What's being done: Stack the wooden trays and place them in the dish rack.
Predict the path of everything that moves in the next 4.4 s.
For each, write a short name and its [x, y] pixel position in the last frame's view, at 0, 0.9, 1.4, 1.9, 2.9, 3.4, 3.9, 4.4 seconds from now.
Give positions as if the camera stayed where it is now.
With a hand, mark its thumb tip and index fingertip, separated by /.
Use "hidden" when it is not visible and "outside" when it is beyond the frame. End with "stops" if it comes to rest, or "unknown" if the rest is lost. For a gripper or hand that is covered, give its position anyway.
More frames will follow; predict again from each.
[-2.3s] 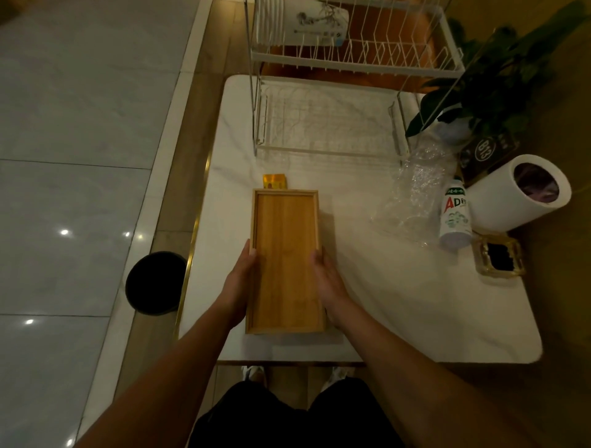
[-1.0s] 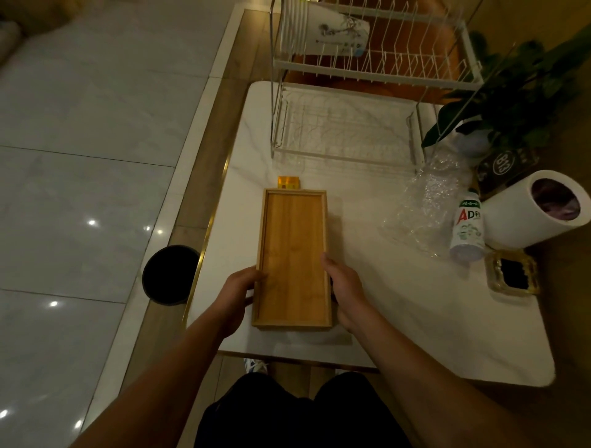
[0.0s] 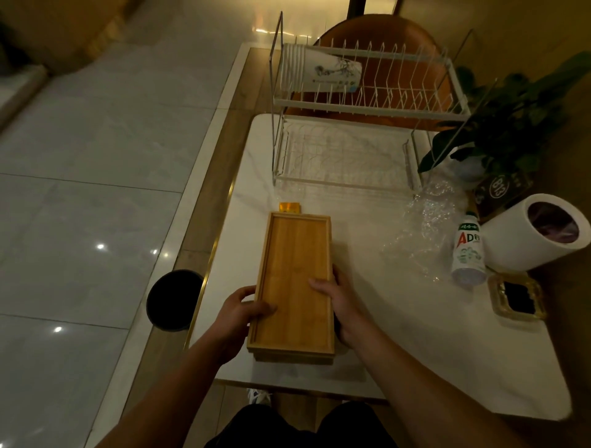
stack of wooden trays: [295, 283] [315, 230] [321, 166] [312, 145] [310, 148] [310, 147] [314, 146] [309, 141]
left hand: [279, 305]/[265, 284] [278, 244]/[282, 230] [287, 184]/[289, 182] [284, 171]/[286, 177] [284, 173]/[283, 177] [286, 172]/[280, 172] [293, 170]/[284, 171] [289, 167]/[281, 170]
right hand: [306, 277]/[315, 262] [330, 229]/[338, 220] [330, 159]/[338, 155] [321, 140]/[329, 134] [319, 147]/[325, 146] [321, 146]/[330, 141] [325, 145]/[337, 138] [319, 140]/[328, 131]

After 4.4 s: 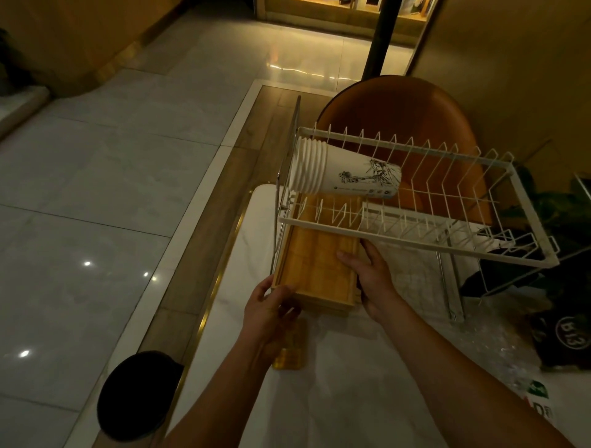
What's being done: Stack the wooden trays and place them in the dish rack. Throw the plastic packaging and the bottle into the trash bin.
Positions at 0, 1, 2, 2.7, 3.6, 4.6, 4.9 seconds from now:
left hand: [293, 286]/[281, 277] [297, 282]/[281, 272] [282, 278]/[278, 275] [277, 272]/[278, 273] [280, 273]/[281, 272] [288, 415]/[288, 383] outside/[382, 414]
right hand: [336, 252]/[347, 237] [340, 238]/[340, 236] [343, 244]/[347, 234] [346, 245]/[346, 234] [347, 248]/[344, 244] outside [498, 387]/[567, 394]

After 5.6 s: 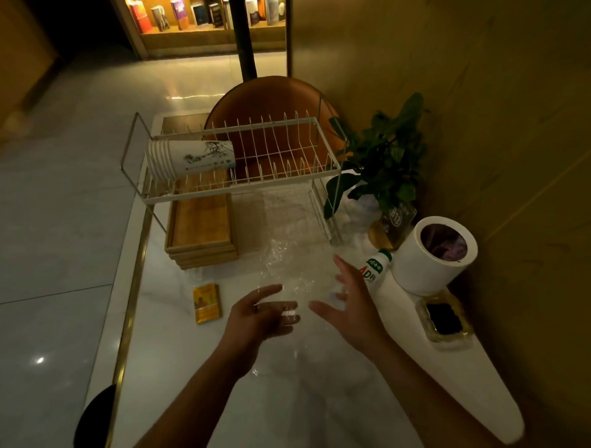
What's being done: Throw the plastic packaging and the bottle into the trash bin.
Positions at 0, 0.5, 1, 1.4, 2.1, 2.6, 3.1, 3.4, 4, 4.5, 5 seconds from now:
clear plastic packaging: [282, 291] [255, 300] [264, 332] [267, 310] [275, 307] [259, 305] [245, 305] [249, 311] [203, 381] outside outside
white AD drink bottle: [372, 271] [372, 271] [372, 271] [372, 271] [372, 271] [360, 280] [363, 281] [350, 292] [301, 329] outside outside
left hand: [280, 310]/[281, 288] [256, 305]/[264, 297] [260, 327]/[264, 277] [238, 286]/[238, 272] [292, 339]/[275, 287] [261, 302]/[258, 283] [250, 298]/[242, 280] [248, 309]/[238, 292] [193, 381]/[176, 366] outside outside
right hand: [307, 304]/[328, 256] [272, 339]/[289, 261] [270, 321]/[261, 306] [307, 306]/[308, 305] [302, 267]/[257, 286] [338, 280]/[342, 273] [343, 282]/[371, 285] [335, 302]/[352, 295] [293, 358]/[307, 321] outside outside

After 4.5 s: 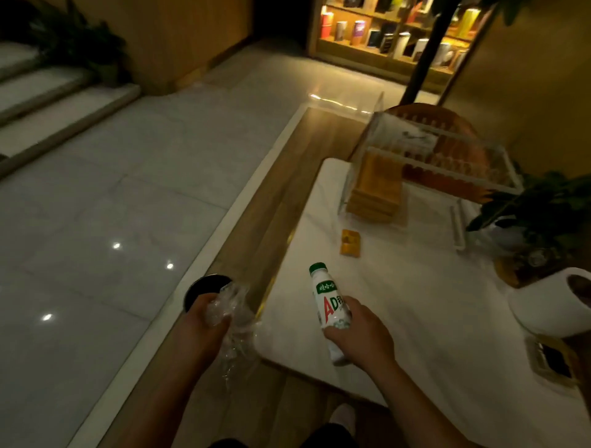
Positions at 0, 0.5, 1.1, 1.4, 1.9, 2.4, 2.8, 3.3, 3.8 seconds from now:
clear plastic packaging: [233, 325] [143, 340] [148, 281] [174, 279] [205, 289] [216, 295] [220, 297] [220, 297] hidden
white AD drink bottle: [330, 309] [215, 298] [202, 278] [216, 282] [228, 302] [227, 313] [223, 320] stops
left hand: [229, 314]/[219, 295] [132, 328]/[122, 311] [146, 273]/[139, 262] [176, 270]/[174, 261] [205, 285]/[204, 275] [220, 297]/[216, 278] [209, 290]/[211, 278] [192, 257]/[197, 252] [188, 245]/[196, 245]
right hand: [321, 329]/[336, 300] [208, 315]/[224, 286] [194, 279]/[210, 267] [204, 278]/[219, 270] [213, 292]/[227, 286] [216, 301]/[227, 295] [223, 295]/[231, 291] [215, 259]/[228, 256] [222, 250]/[241, 250]

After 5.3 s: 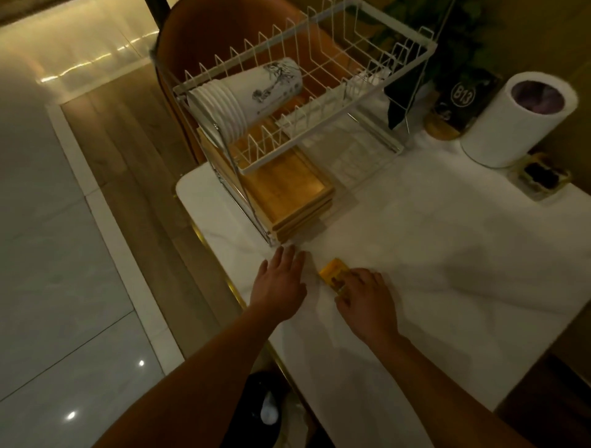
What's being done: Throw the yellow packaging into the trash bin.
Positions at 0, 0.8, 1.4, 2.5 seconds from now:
small yellow packet: [336, 275] [340, 290] [239, 371] [253, 424]
left hand: [305, 283]/[301, 245] [302, 314]/[296, 277] [205, 437]/[187, 392] outside/[232, 439]
right hand: [340, 303]/[342, 282] [341, 315]/[346, 292] [241, 402]/[244, 371] [257, 429]/[260, 427]

